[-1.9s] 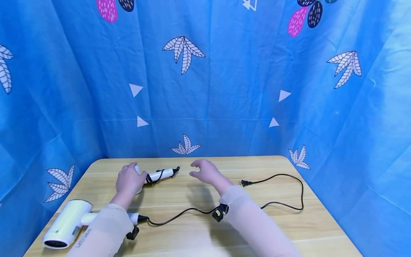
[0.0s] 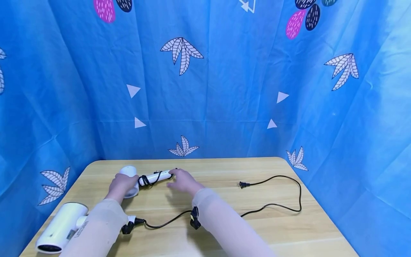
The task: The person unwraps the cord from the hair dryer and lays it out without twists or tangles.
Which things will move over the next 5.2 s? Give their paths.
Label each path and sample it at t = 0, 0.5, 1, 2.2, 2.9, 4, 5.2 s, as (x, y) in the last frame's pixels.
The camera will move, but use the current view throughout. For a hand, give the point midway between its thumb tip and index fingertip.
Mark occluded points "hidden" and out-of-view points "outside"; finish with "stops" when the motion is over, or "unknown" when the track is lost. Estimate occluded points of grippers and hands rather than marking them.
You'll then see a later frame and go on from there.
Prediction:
small white hair dryer with black cord: (141, 181) (141, 181) (142, 181) (147, 183) (154, 186) (167, 183) (178, 180)
left hand: (124, 178) (124, 178) (126, 179) (133, 181) (142, 185) (155, 181) (165, 177)
right hand: (165, 179) (161, 179) (162, 182) (165, 182) (169, 187) (181, 188) (193, 184)

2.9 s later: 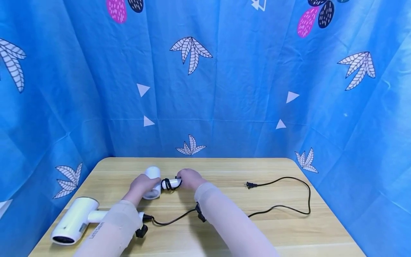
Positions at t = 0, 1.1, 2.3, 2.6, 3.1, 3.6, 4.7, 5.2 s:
small white hair dryer with black cord: (162, 183) (175, 181) (185, 178) (188, 178) (191, 177) (195, 176) (199, 177) (200, 177)
left hand: (150, 182) (163, 179) (173, 176) (175, 175) (178, 173) (181, 170) (185, 171) (185, 171)
right hand: (176, 185) (188, 186) (200, 183) (201, 183) (205, 182) (210, 181) (216, 183) (215, 183)

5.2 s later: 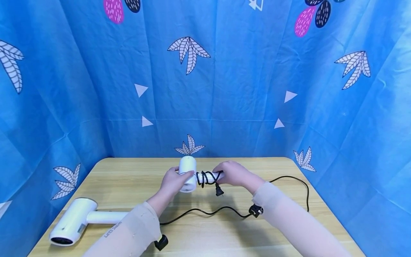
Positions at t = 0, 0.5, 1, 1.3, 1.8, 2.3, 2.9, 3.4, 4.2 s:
right hand: (213, 182) (213, 176) (211, 175) (210, 177) (209, 181) (210, 181) (215, 172) (214, 164) (220, 167)

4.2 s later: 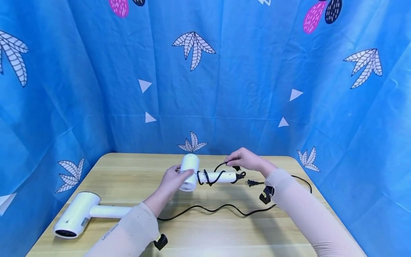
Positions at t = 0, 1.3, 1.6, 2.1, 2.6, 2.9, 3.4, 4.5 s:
small white hair dryer with black cord: (200, 176) (197, 174) (196, 173) (195, 174) stops
left hand: (185, 169) (180, 166) (180, 167) stops
right hand: (223, 165) (227, 184) (226, 188) (226, 196) (230, 199) (231, 193) (230, 178) (233, 152)

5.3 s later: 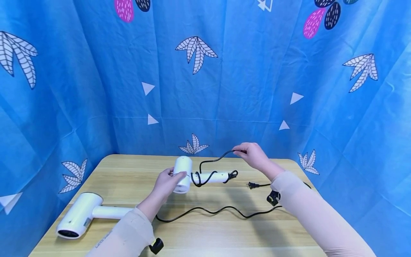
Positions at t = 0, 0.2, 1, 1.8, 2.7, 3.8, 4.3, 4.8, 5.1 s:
left hand: (178, 171) (178, 171) (177, 170) (173, 169) stops
right hand: (231, 153) (230, 155) (230, 167) (231, 179) (234, 190) (238, 190) (240, 183) (240, 168) (240, 159)

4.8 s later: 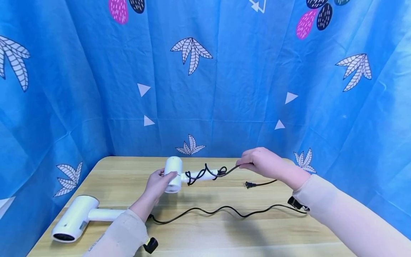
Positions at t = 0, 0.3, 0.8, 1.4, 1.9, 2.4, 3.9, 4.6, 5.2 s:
right hand: (236, 168) (235, 158) (231, 150) (229, 145) (227, 147) (225, 154) (229, 171) (230, 176) (229, 175)

